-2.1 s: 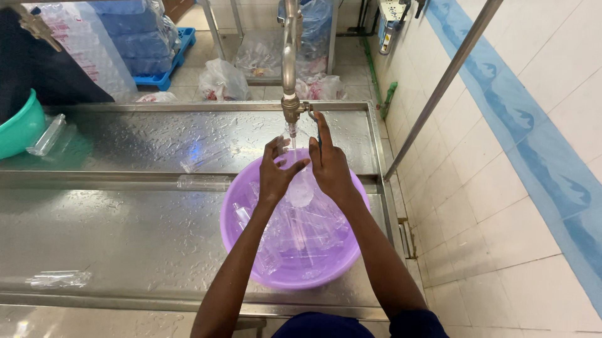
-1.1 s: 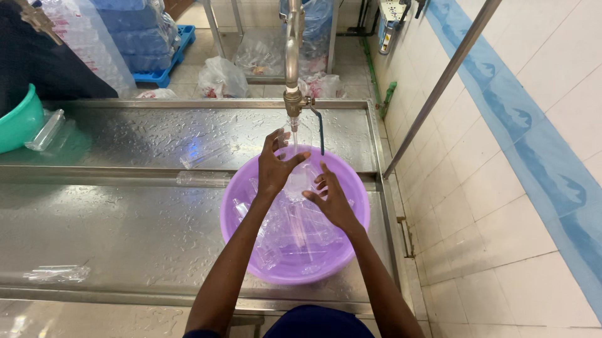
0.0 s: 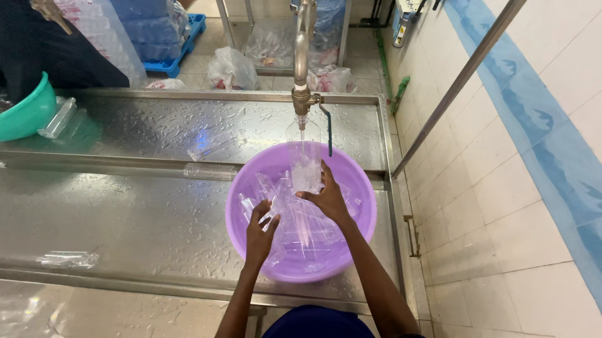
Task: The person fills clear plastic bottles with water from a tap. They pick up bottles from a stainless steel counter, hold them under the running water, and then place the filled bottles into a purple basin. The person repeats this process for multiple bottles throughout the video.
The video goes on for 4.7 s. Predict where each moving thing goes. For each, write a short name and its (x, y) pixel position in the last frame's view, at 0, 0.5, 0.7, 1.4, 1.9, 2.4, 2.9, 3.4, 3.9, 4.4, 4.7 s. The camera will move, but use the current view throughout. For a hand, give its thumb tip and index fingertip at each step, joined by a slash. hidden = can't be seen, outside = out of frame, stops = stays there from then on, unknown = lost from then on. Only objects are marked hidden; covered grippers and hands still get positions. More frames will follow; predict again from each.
clear plastic bottle: (305, 160) (298, 163) (302, 154) (307, 154) (306, 154) (305, 155) (308, 155) (299, 159) (305, 138) (312, 133) (312, 136)
left hand: (282, 219)/(269, 204) (319, 179)/(284, 147) (322, 171)/(292, 144) (325, 165)/(296, 140) (324, 164)/(295, 140) (324, 164)/(294, 140) (324, 167)/(294, 143) (324, 175)/(299, 144) (325, 170)/(300, 143) stops
right hand: (298, 201)/(325, 167) (291, 204)/(313, 169) (310, 191)/(321, 160) (325, 132)/(324, 108) (325, 133)/(324, 108) (324, 134)/(323, 108) (306, 197)/(329, 159) (296, 196)/(317, 164) (320, 175)/(329, 163) (330, 169)/(351, 157) (355, 171)/(369, 149)

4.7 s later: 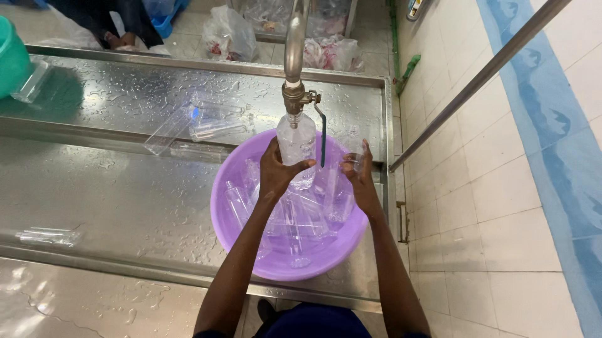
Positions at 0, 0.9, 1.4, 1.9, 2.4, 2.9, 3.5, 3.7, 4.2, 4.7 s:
clear plastic bottle: (297, 150) (290, 155) (257, 177) (54, 262) outside outside outside stops
clear plastic bottle: (346, 174) (345, 151) (310, 157) (282, 174) (286, 168) (281, 169) (289, 168) (297, 167) (294, 163) (293, 162)
blue tap lever handle: (324, 138) (324, 138) (324, 138) (324, 138) (324, 138) (324, 138) (324, 138) (324, 138) (324, 138) (324, 122)
left hand: (317, 170)/(290, 141) (313, 176)/(288, 149) (283, 193)/(259, 171) (148, 236)/(104, 231) outside outside (187, 238)/(165, 229) (295, 187)/(260, 140) (314, 155)/(284, 121) (316, 154)/(285, 121)
right hand: (348, 174)/(366, 148) (327, 167)/(353, 128) (297, 173)/(322, 135) (277, 175)/(299, 146) (284, 163)/(303, 143) (281, 165)/(299, 146) (283, 168)/(305, 138) (287, 167)/(310, 134) (353, 141)/(349, 119) (328, 136)/(326, 110)

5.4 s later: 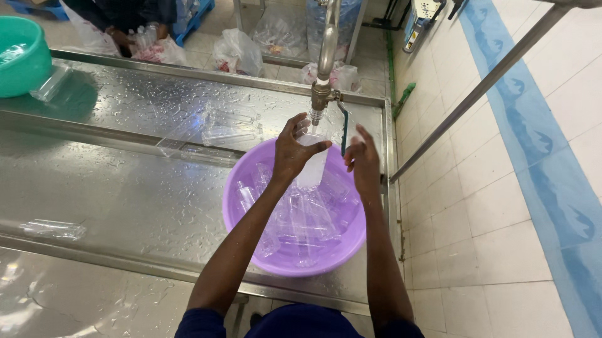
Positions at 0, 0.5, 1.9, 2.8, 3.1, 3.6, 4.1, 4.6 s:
clear plastic bottle: (311, 154) (312, 148) (316, 147) (307, 165) (264, 167) (73, 252) outside outside
clear plastic bottle: hidden hidden (359, 188) (345, 156) (316, 161) (310, 157) (312, 157) (315, 150)
left hand: (333, 148)/(306, 119) (336, 156)/(300, 117) (335, 156)/(305, 128) (323, 179)/(295, 152) (290, 179)/(255, 154) (148, 238)/(99, 231) outside outside
right hand: (351, 148)/(355, 132) (303, 188)/(321, 157) (360, 177)/(376, 161) (332, 163)/(348, 126) (309, 164)/(333, 129) (315, 151)/(333, 128) (320, 144)/(334, 149) (316, 153)/(342, 126)

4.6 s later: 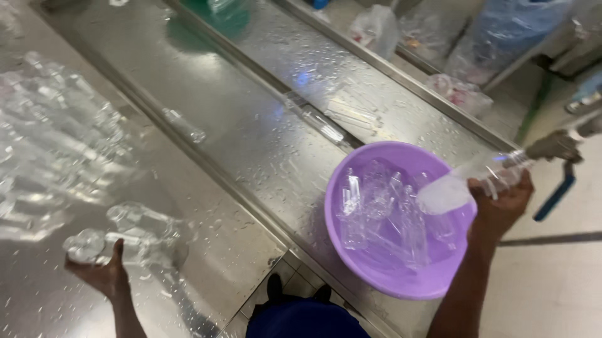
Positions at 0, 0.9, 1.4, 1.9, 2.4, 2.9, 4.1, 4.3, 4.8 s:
clear plastic bottle: (105, 247) (118, 237) stops
clear plastic bottle: (470, 183) (470, 194) (477, 186) (469, 187) (472, 186) (475, 182) (469, 185) (461, 190) (405, 174)
clear plastic bottle: hidden hidden hidden hidden (480, 249) (508, 241) (535, 217) (531, 211) (474, 200)
left hand: (119, 237)/(65, 248) (434, 224)/(417, 171) (480, 208)/(469, 159) (485, 210)/(467, 159) (490, 210)/(468, 159) (487, 209)/(468, 160) (481, 214)/(459, 165) (472, 218)/(455, 171) (422, 205)/(390, 159)
right hand: (472, 187)/(522, 176) (469, 190)/(523, 174) (483, 189)/(526, 170) (400, 224)/(434, 209) (493, 245)/(516, 228) (504, 244)/(536, 227) (510, 219)/(568, 201) (502, 213)/(557, 191) (464, 198)/(513, 183)

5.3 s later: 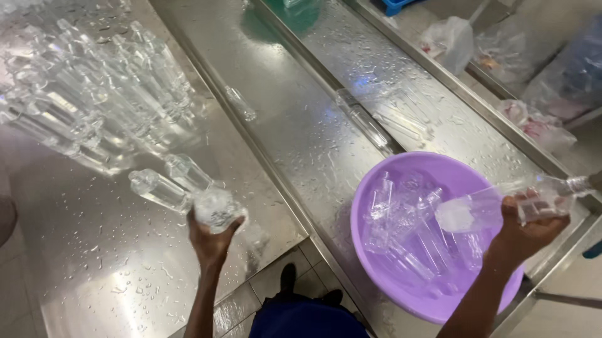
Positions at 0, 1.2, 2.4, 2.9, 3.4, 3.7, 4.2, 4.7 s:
clear plastic bottle: (499, 205) (508, 202) (516, 204) (519, 203) (523, 204) stops
clear plastic bottle: hidden hidden hidden (536, 268) (481, 288) (492, 293) (464, 282) (569, 264)
left hand: (241, 223)/(196, 208) (233, 202)/(191, 193) (528, 231)/(520, 174) (530, 232)/(521, 175) (534, 232)/(524, 173) (532, 233)/(520, 175) stops
right hand: (511, 200)/(559, 201) (504, 203)/(567, 202) (463, 259)/(503, 240) (543, 291)/outside (532, 276)/(504, 264) (491, 274)/(463, 260) (518, 277)/(496, 265) (545, 249)/outside

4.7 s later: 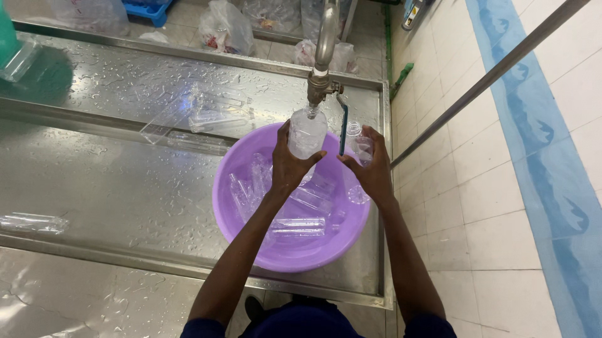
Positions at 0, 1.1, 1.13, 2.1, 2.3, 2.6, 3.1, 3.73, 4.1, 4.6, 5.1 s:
clear plastic bottle: (307, 141) (295, 167) (292, 169) (78, 300) (56, 330) (41, 335) (33, 330) (35, 324) stops
clear plastic bottle: (357, 160) (330, 147) (329, 147) (295, 159) (293, 161) (289, 164) (287, 157) (297, 151) (300, 158) (308, 148) (304, 147)
left hand: (327, 158)/(291, 123) (315, 189)/(281, 159) (313, 191)/(279, 161) (108, 290)/(49, 308) (84, 311)/outside (63, 312)/outside (66, 314)/outside (53, 307)/outside (222, 205)/(202, 195) (323, 163)/(301, 125) (319, 161)/(296, 122)
right hand: (338, 162)/(367, 132) (315, 158)/(332, 121) (312, 158)/(329, 121) (295, 140)/(318, 121) (297, 144)/(311, 127) (288, 144)/(305, 130) (292, 138)/(311, 121) (295, 141)/(323, 117) (296, 143)/(322, 119) (300, 149)/(320, 118) (306, 170)/(299, 175)

